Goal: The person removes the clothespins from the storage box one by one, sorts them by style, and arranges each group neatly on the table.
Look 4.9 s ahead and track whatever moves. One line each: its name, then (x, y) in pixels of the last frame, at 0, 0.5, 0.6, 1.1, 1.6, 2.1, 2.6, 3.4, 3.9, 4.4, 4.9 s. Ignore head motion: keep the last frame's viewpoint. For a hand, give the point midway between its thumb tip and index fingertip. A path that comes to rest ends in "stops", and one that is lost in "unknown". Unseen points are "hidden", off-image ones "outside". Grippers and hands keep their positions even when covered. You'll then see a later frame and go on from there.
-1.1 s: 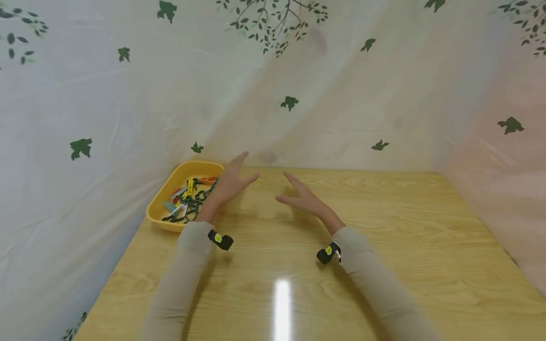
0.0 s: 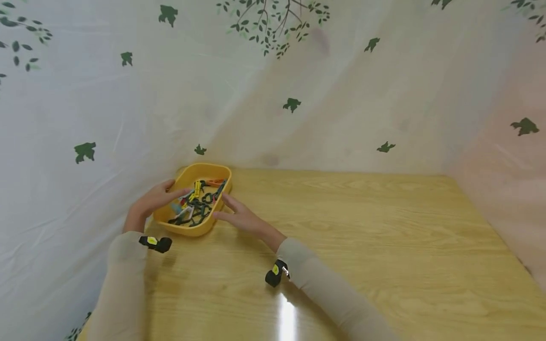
yellow plastic storage box: (194, 200) (224, 196) (232, 195) (265, 193) (288, 193) stops
left hand: (183, 184) (205, 185) (211, 186) (242, 187) (266, 183) stops
right hand: (219, 200) (249, 195) (258, 193) (291, 192) (314, 192) (316, 192) (314, 192) (290, 196) (287, 199) stops

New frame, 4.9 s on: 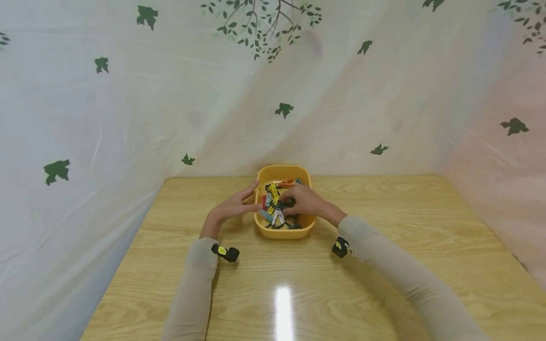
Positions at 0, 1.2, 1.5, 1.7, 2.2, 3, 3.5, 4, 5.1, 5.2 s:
dark green clothespin: (284, 205) (296, 177) (317, 169) (327, 170) (332, 177) (324, 184) stops
right hand: (282, 207) (299, 184) (319, 175) (327, 175) (332, 182) (324, 188) (325, 189) (323, 189) (313, 176) (308, 176)

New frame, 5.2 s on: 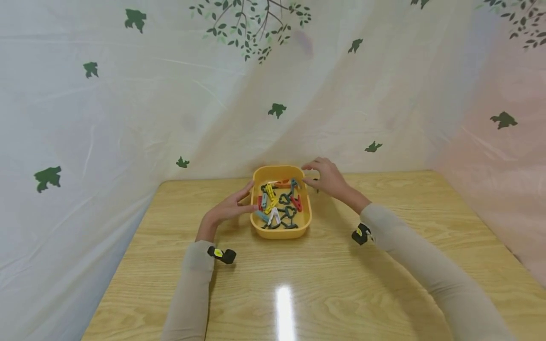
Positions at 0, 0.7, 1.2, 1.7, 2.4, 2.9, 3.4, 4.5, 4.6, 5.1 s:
dark green clothespin: (286, 200) (286, 200) (285, 198) (284, 197) (283, 197) (281, 197) (284, 193) (324, 173) (329, 172) (338, 173)
right hand: (303, 176) (287, 194) (287, 199) (284, 199) (287, 201) (286, 200) (288, 195) (331, 179) (335, 178) (343, 179)

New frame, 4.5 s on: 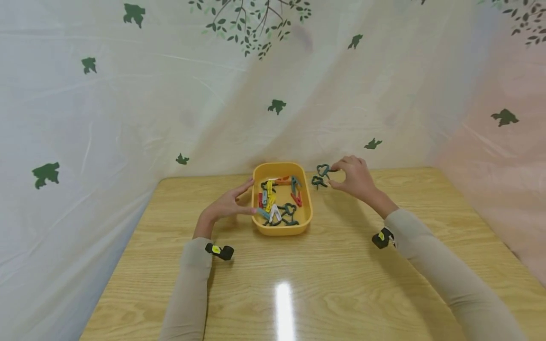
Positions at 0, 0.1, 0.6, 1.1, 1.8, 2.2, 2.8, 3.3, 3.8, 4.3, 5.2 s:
dark green clothespin: (324, 170) (329, 170) (338, 170) (332, 176) (329, 179) stops
right hand: (331, 177) (334, 175) (342, 176) (337, 180) (333, 183) (332, 185) (331, 187) (328, 183) (306, 181) (285, 203) (278, 213)

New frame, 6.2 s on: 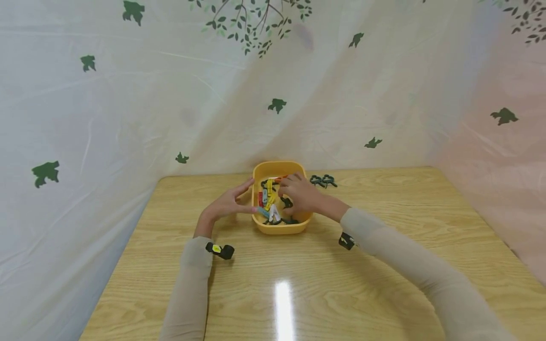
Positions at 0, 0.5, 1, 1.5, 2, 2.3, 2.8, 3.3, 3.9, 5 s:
dark green clothespin: (287, 203) (289, 201) (296, 185) (315, 172) (341, 175) (348, 179) (347, 181) (345, 179) stops
right hand: (283, 205) (291, 203) (301, 187) (321, 174) (346, 176) (353, 180) (353, 185) (352, 182) (347, 184) (339, 183)

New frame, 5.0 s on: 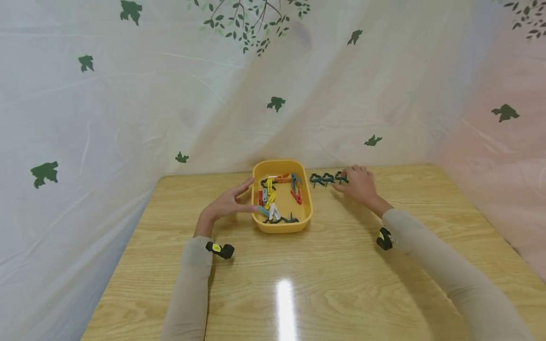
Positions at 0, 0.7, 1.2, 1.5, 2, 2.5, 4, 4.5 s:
dark green clothespin: (290, 220) (290, 220) (290, 220) (290, 220) (290, 219) (289, 217) (285, 207) (287, 201)
right hand: (339, 182) (296, 195) (287, 213) (287, 214) (289, 214) (289, 212) (294, 206) (294, 204)

